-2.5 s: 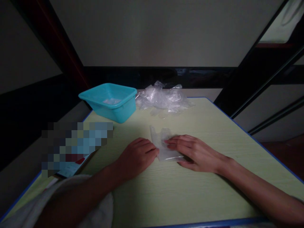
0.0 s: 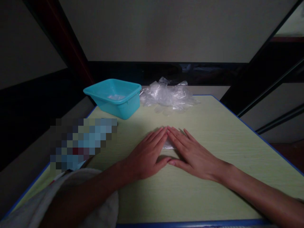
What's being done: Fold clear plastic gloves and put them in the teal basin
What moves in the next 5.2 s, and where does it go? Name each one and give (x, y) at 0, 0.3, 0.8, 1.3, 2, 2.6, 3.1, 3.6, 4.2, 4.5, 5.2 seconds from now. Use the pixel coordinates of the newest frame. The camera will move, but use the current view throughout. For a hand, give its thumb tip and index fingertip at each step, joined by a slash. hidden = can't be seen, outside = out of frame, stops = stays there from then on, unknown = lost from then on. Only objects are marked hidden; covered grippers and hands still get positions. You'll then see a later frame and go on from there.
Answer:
right hand: (167, 163)/(165, 133) (168, 169)/(164, 135) (169, 169)/(165, 136) (172, 169)/(168, 136) (172, 173)/(164, 139) (173, 174)/(165, 141) (172, 172)/(164, 140) (172, 157)/(166, 141) (176, 144)/(171, 145) (175, 143)/(172, 144) (178, 139)/(177, 122)

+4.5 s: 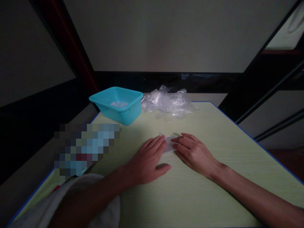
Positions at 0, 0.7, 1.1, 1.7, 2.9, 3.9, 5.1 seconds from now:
clear plastic glove: (170, 144) (171, 144) (170, 142) (160, 142) (117, 91) (120, 83) (117, 110)
teal plastic basin: (118, 105) (118, 105) (118, 105) (118, 105) (118, 105) (122, 114) (123, 115)
left hand: (168, 167)/(168, 143) (162, 144)/(160, 150) (164, 144)/(162, 146) (149, 129)/(149, 134) (127, 122)/(127, 107) (125, 124)/(131, 115) (123, 125)/(130, 115)
right hand: (175, 149)/(172, 150) (178, 145)/(177, 129) (177, 146)/(170, 138) (167, 144)/(159, 141) (123, 89)/(114, 86) (122, 83)/(119, 81) (120, 113)/(114, 108)

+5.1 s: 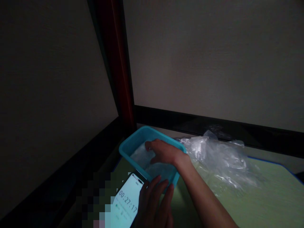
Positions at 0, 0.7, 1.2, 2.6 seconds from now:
right hand: (152, 162)/(146, 151) (155, 163)/(147, 157) (153, 163)/(147, 155) (153, 170)/(148, 165)

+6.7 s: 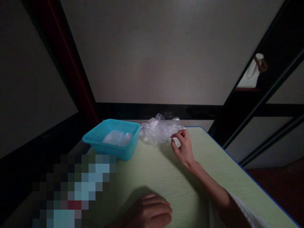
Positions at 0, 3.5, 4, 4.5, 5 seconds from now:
clear plastic glove: (166, 135) (156, 181) (156, 194) (164, 194) (167, 180)
right hand: (172, 141)/(168, 139) (179, 198)/(176, 202) (184, 192)/(182, 198) (176, 186)/(176, 188) outside/(159, 223)

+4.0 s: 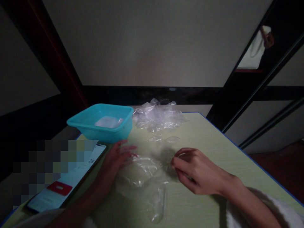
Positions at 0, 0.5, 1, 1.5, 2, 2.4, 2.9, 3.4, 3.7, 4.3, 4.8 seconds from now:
clear plastic glove: (150, 174) (159, 174) (162, 161) (163, 168) (169, 191) (170, 193) (169, 192) (165, 196) (164, 193) (161, 187) (161, 181)
left hand: (133, 148)/(129, 142) (147, 183)/(156, 167) (150, 182)/(157, 164) (147, 186)/(157, 165) (152, 204)/(162, 179) (154, 209)/(166, 180) (153, 209)/(167, 181) (150, 189)/(154, 160) (151, 190)/(154, 161) (143, 175)/(144, 152) (149, 173)/(150, 154)
right hand: (179, 170)/(177, 176) (170, 165)/(171, 167) (157, 208)/(152, 201) (183, 157)/(180, 165) (178, 149)/(172, 147) (168, 151)/(163, 147) (178, 138)/(172, 139) (153, 176)/(147, 153) (154, 171)/(153, 149) (161, 156)/(162, 140) (160, 156)/(161, 139)

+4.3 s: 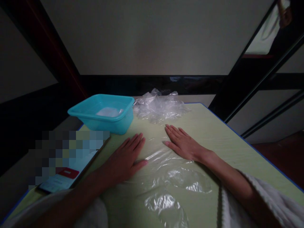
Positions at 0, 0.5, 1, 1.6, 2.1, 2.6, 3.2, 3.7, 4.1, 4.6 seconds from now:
clear plastic glove: (162, 172) (163, 167) (163, 169) (162, 169) (161, 166) (160, 159) (159, 159) stops
left hand: (145, 162)/(146, 141) (151, 159)/(152, 142) (155, 163)/(155, 144) (155, 164)/(155, 144) (151, 158)/(148, 140) (155, 161)/(155, 144) (158, 174)/(156, 147) (160, 177)/(157, 149) (161, 176)/(156, 149) (163, 182)/(157, 152)
right hand: (162, 144)/(163, 129) (161, 144)/(162, 129) (155, 151)/(155, 135) (164, 140)/(165, 128) (167, 137)/(169, 125) (158, 151)/(153, 137) (161, 167)/(153, 141) (161, 197)/(145, 151) (167, 205)/(145, 151) (168, 210)/(146, 149)

